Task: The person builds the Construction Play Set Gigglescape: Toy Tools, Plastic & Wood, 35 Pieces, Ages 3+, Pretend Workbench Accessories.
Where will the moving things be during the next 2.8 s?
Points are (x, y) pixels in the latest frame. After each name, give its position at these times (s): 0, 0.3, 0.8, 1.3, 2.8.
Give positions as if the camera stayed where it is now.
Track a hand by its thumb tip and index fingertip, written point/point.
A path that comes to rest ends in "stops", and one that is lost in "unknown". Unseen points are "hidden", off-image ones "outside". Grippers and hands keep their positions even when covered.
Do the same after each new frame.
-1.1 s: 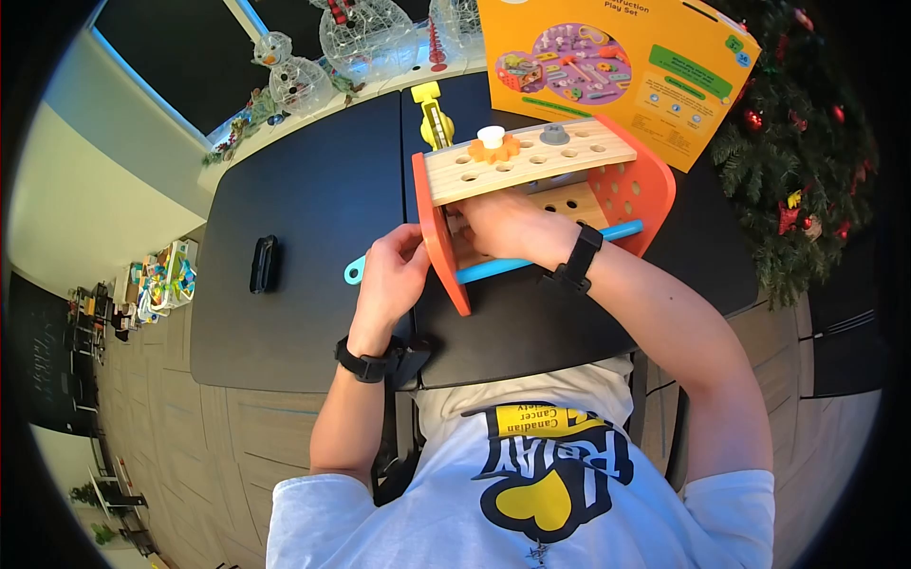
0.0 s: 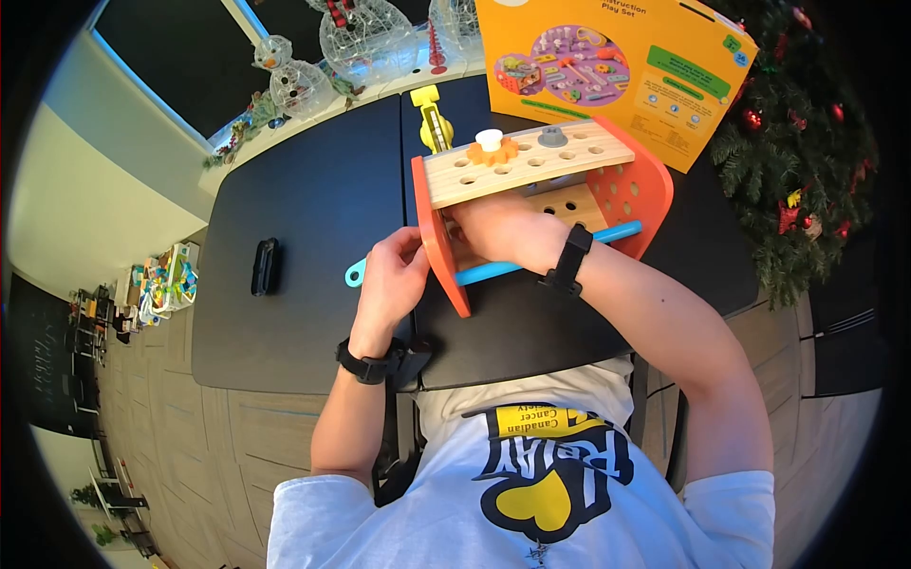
wooden toy workbench with red sides: (541, 206) (539, 205) (539, 208) (533, 188) (517, 167)
turquoise toy wrench: (356, 273) (356, 273) (356, 273) (356, 273) (350, 210)
left hand: (430, 240)/(435, 235) (425, 237)/(429, 232) (396, 195)/(416, 208) (409, 189)/(425, 182) (345, 239)/(341, 214)
right hand: (455, 230)/(450, 219) (461, 225)/(456, 211) (648, 103)/(645, 104) (628, 134)/(601, 137) (619, 181)/(610, 119)

